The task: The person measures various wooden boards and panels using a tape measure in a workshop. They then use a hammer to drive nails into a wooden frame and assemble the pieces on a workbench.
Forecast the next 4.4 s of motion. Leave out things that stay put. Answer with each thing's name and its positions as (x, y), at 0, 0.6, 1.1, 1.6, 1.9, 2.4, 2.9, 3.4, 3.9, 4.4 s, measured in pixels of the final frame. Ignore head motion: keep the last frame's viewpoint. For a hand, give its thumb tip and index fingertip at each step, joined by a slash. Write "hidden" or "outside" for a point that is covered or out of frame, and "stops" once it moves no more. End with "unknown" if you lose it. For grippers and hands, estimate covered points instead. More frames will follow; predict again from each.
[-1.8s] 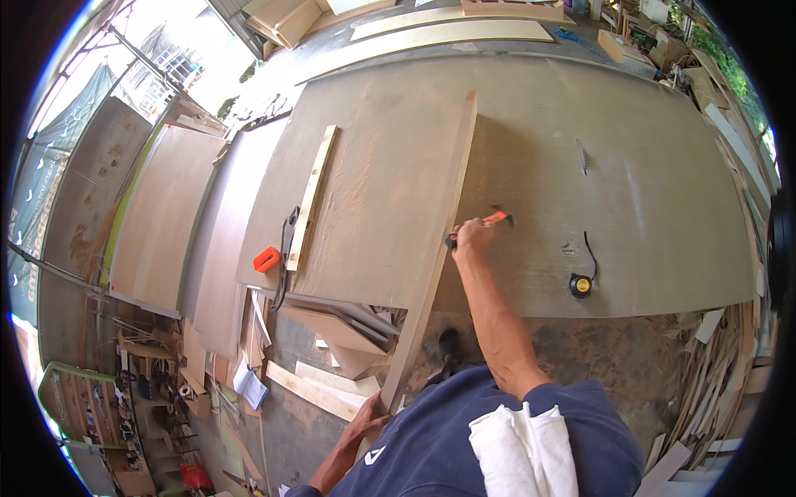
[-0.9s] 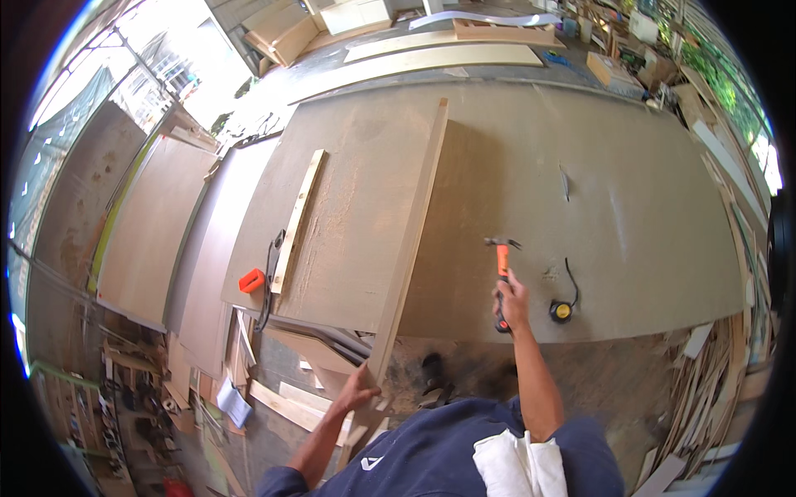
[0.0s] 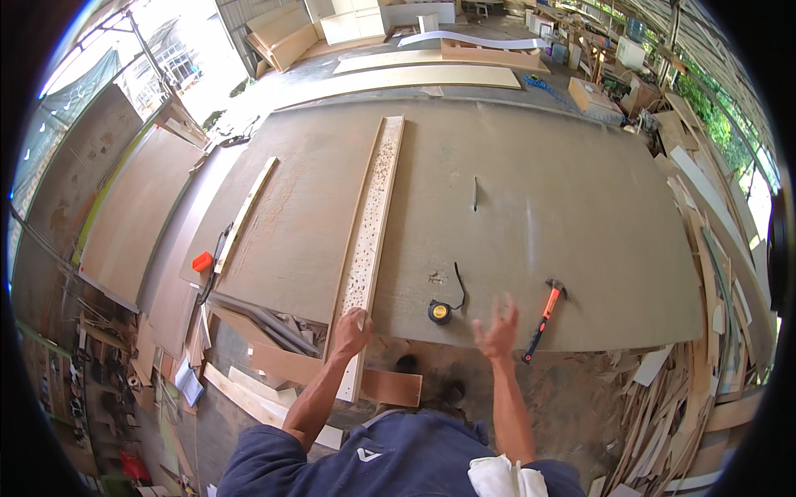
black and yellow tape measure: (439, 312) (467, 317) (514, 317) (514, 318) (514, 318) (486, 307) (467, 287) (561, 256) (565, 231) (547, 213)
long wooden T-shaped saw fence: (367, 242) (377, 231) (408, 222) (414, 217) (413, 218) (411, 221) (411, 221) (411, 221) (410, 226) (403, 219)
left hand: (370, 330)/(367, 309) (379, 315)/(357, 286) (410, 293)/(392, 271) (417, 290)/(400, 267) (419, 289)/(399, 266) (463, 299)/(464, 289) (443, 279)/(440, 273) (391, 234)/(388, 230) (414, 309)/(369, 284) (407, 302)/(364, 283)
right hand: (478, 322)/(499, 296) (457, 323)/(473, 302) (504, 318)/(525, 304) (505, 318)/(525, 306) (505, 318)/(526, 306) (479, 312)/(486, 300) (457, 290)/(468, 279) (554, 265)/(554, 255) (560, 235)/(560, 228) (542, 218)/(542, 212)

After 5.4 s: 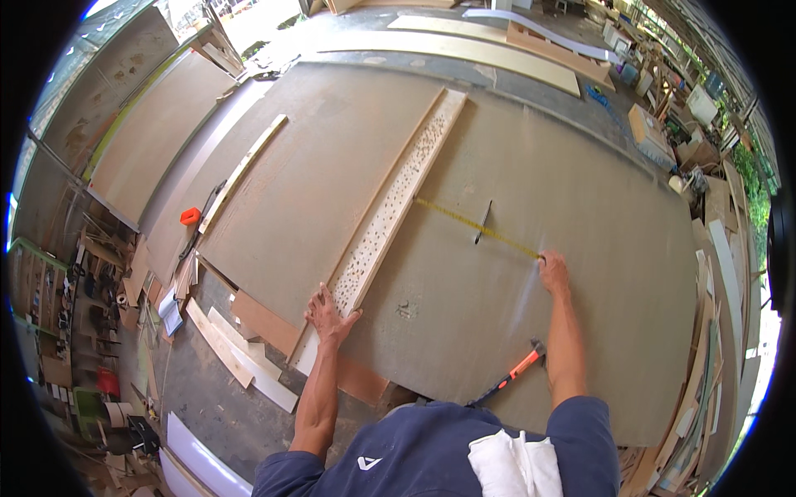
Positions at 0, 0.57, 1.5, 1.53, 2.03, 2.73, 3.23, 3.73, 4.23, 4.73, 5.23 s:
black and yellow tape measure: (546, 260) (543, 261) (541, 265) (542, 265) (540, 265) (542, 265) (541, 264) (541, 264) (540, 264) (539, 271) (589, 357)
right hand: (541, 261)/(543, 254) (537, 262)/(540, 256) (533, 266)/(537, 259) (533, 266)/(537, 259) (532, 267)/(535, 259) (531, 267)/(536, 259) (532, 267)/(536, 259) (531, 267)/(535, 260) (531, 267)/(535, 259) (534, 272)/(537, 265) (583, 355)/(591, 349)

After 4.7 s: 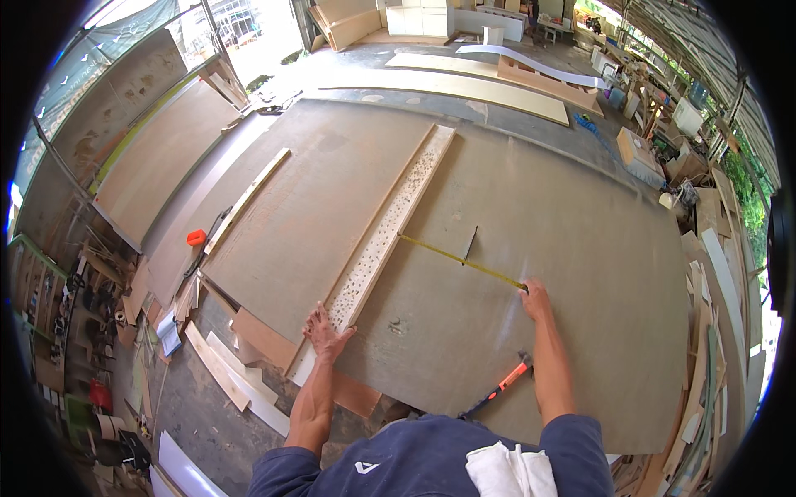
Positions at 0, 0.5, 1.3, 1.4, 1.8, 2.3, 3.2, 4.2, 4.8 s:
black and yellow tape measure: (526, 290) (580, 369) (580, 401) (580, 400) (579, 400) (578, 397) hidden (499, 383) (276, 407)
right hand: (521, 291)/(524, 284) (574, 367)/(581, 361) (578, 396)/(592, 392) (578, 396)/(594, 393) (574, 398)/(591, 394) (573, 397)/(590, 394) (579, 399)/(591, 395) (489, 378)/(510, 369) (272, 414)/(273, 400)

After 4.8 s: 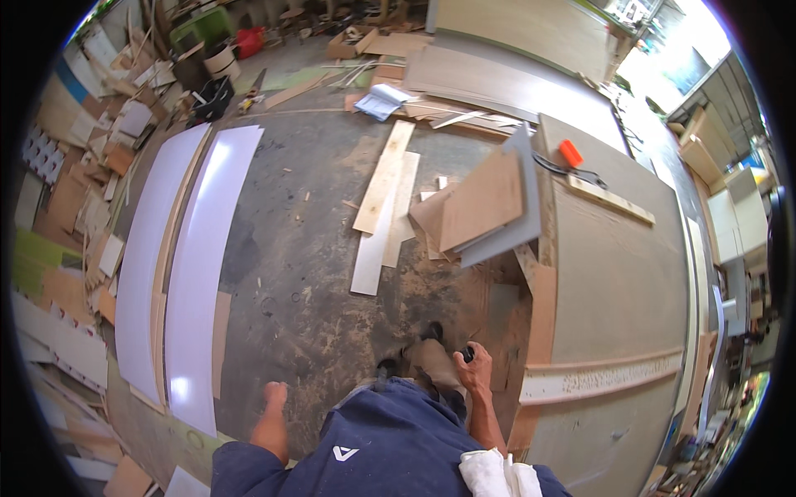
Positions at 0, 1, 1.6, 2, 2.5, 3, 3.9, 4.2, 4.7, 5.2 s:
black and yellow tape measure: (469, 354) (466, 131) (535, 104) (583, 102) (629, 118) (648, 159) (699, 204) (700, 231) (706, 258) (726, 266)
left hand: (287, 382)/(285, 387) (363, 205)/(363, 208) (422, 86)/(420, 89) (486, 96)/(483, 98) (537, 109)/(533, 111) (612, 132)/(608, 133) (646, 170)/(644, 169) (665, 191)/(663, 189) (715, 247)/(712, 250) (726, 261)/(724, 264)
right hand: (459, 353)/(472, 344) (458, 124)/(463, 134) (537, 96)/(535, 104) (587, 97)/(583, 103) (633, 115)/(629, 119) (653, 159)/(648, 162) (702, 203)/(698, 207) (703, 228)/(699, 233) (708, 260)/(706, 260) (727, 263)/(726, 267)

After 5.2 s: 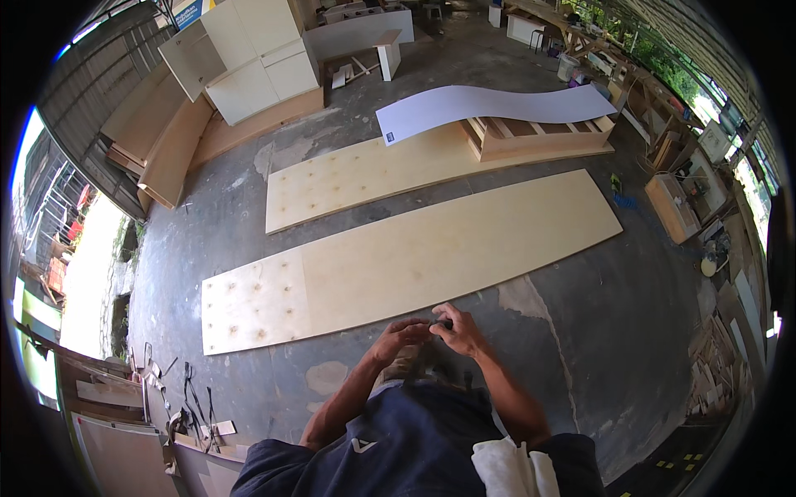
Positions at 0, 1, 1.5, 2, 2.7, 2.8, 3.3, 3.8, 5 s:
black and yellow tape measure: (443, 327) (469, 176) (475, 189) (404, 215) (401, 226) stops
left hand: (419, 328)/(428, 324) (346, 135)/(345, 134) (322, 152)/(314, 154) (357, 218)/(346, 222) unknown
right hand: (431, 330)/(438, 314) (469, 204)/(470, 197) (471, 190)/(472, 191) (400, 211)/(404, 214) (397, 223)/(400, 226) stops

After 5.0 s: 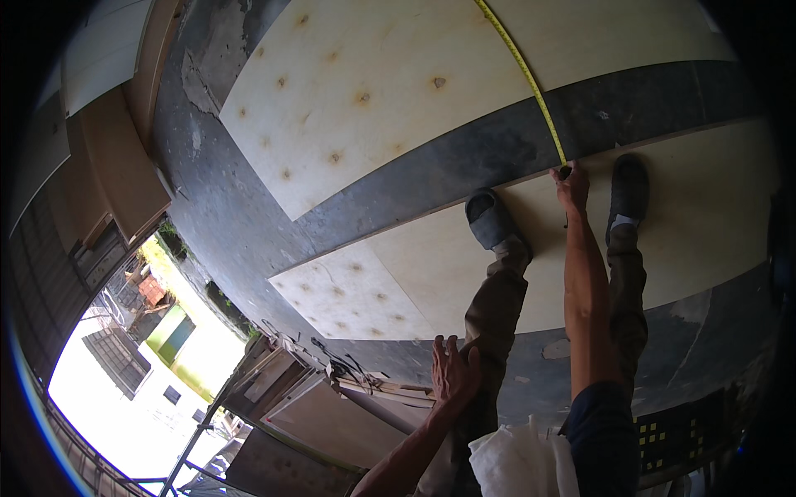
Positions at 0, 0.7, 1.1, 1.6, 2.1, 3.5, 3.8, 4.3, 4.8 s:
black and yellow tape measure: (565, 173) (596, 170) (675, 165) (708, 143) (723, 137) (723, 96) (728, 100) (733, 108) (734, 110)
right hand: (552, 170)/(568, 160) (585, 166)/(598, 157) (668, 157)/(678, 153) (703, 137)/(710, 138) (721, 134)/(725, 133) (719, 91)/(723, 96) (723, 95)/(729, 95) (725, 105)/(737, 102) (724, 108)/(738, 104)

